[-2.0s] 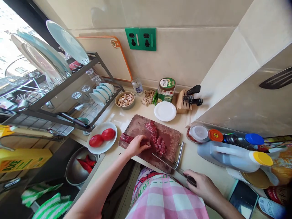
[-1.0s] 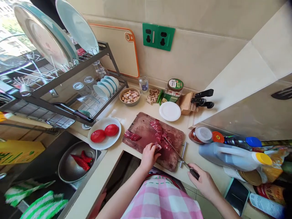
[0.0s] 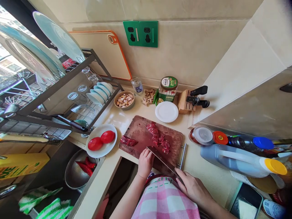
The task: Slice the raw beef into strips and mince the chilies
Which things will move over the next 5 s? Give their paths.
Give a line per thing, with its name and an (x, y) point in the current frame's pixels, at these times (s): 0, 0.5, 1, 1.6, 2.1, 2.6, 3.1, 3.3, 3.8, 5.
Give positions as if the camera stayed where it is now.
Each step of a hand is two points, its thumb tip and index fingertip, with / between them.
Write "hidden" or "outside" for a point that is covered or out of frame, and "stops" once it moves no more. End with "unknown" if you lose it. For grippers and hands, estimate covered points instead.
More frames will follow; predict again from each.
cleaver with black handle: (164, 162) (162, 160) (157, 155) (161, 157) (162, 153) (162, 162) (158, 157) (161, 160) (163, 155) (161, 161)
right hand: (179, 178)/(173, 171) (177, 177)/(173, 173) (170, 169)/(168, 168) (173, 172)/(170, 169) (171, 166)/(170, 166) (176, 178)/(173, 176) (172, 173)/(170, 172) (175, 177)/(172, 173) (171, 166)/(170, 167) (176, 178)/(173, 174)

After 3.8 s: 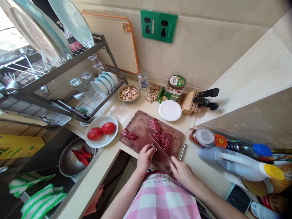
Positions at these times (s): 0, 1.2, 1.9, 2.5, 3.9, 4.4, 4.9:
cleaver with black handle: (163, 151) (160, 157) (166, 151) (166, 162) (152, 146) (165, 162) (165, 162)
right hand: (171, 163)/(169, 163) (174, 174)/(171, 171) (174, 163)/(173, 163) (180, 178)/(175, 175) (163, 159)/(162, 158) (177, 176)/(173, 174) (176, 176)/(173, 175)

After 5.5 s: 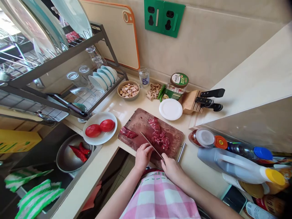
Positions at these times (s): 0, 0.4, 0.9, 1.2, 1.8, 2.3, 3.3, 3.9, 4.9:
cleaver with black handle: (154, 148) (161, 160) (163, 160) (152, 146) (166, 163) (157, 153) (163, 161) (162, 151) (149, 144)
right hand: (164, 162)/(163, 161) (174, 176)/(170, 173) (174, 175)/(171, 173) (162, 159)/(161, 159) (175, 177)/(172, 176) (167, 168)/(165, 168) (173, 176)/(170, 174) (171, 165)/(169, 165) (159, 157)/(158, 157)

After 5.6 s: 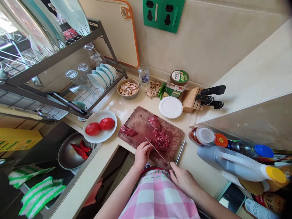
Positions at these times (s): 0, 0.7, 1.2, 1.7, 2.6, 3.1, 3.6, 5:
cleaver with black handle: (160, 155) (156, 147) (166, 154) (167, 158) (170, 154) (167, 156) (166, 156) (166, 158)
small chunk of raw beef: (152, 147) (152, 147) (151, 148) (145, 146) (150, 148) (154, 145) (152, 145) (152, 147)
left hand: (152, 148)/(154, 146) (150, 150)/(153, 148) (152, 152)/(151, 146) (145, 149)/(143, 145) (151, 153)/(147, 148) (155, 149)/(156, 145) (154, 148)/(156, 145) (152, 147)/(155, 146)
right hand: (171, 170)/(169, 169) (164, 159)/(163, 160) (175, 168)/(171, 166) (176, 173)/(172, 170) (178, 168)/(175, 165) (177, 170)/(173, 164) (180, 169)/(176, 167) (178, 171)/(174, 169)

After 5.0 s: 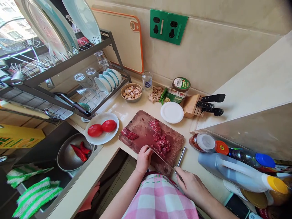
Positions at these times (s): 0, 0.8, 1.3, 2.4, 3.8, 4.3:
cleaver with black handle: (167, 163) (153, 149) (163, 159) (165, 154) (165, 154) (166, 167)
right hand: (179, 177)/(174, 175) (165, 162)/(163, 161) (177, 174)/(174, 174) (173, 166)/(172, 168) (174, 168)/(173, 170) (180, 182)/(176, 180)

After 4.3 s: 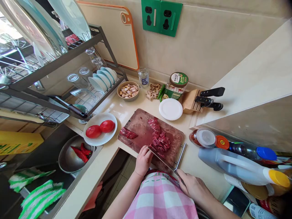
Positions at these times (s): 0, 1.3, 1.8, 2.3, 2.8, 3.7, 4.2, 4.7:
cleaver with black handle: (166, 164) (165, 158) (157, 156) (151, 147) (162, 162) (154, 151) (161, 160) (161, 159)
right hand: (180, 178)/(176, 177) (178, 173)/(174, 171) (173, 173)/(171, 172) (163, 161)/(162, 160) (178, 176)/(174, 175) (167, 163)/(166, 163) (176, 175)/(172, 174) (176, 174)/(173, 173)

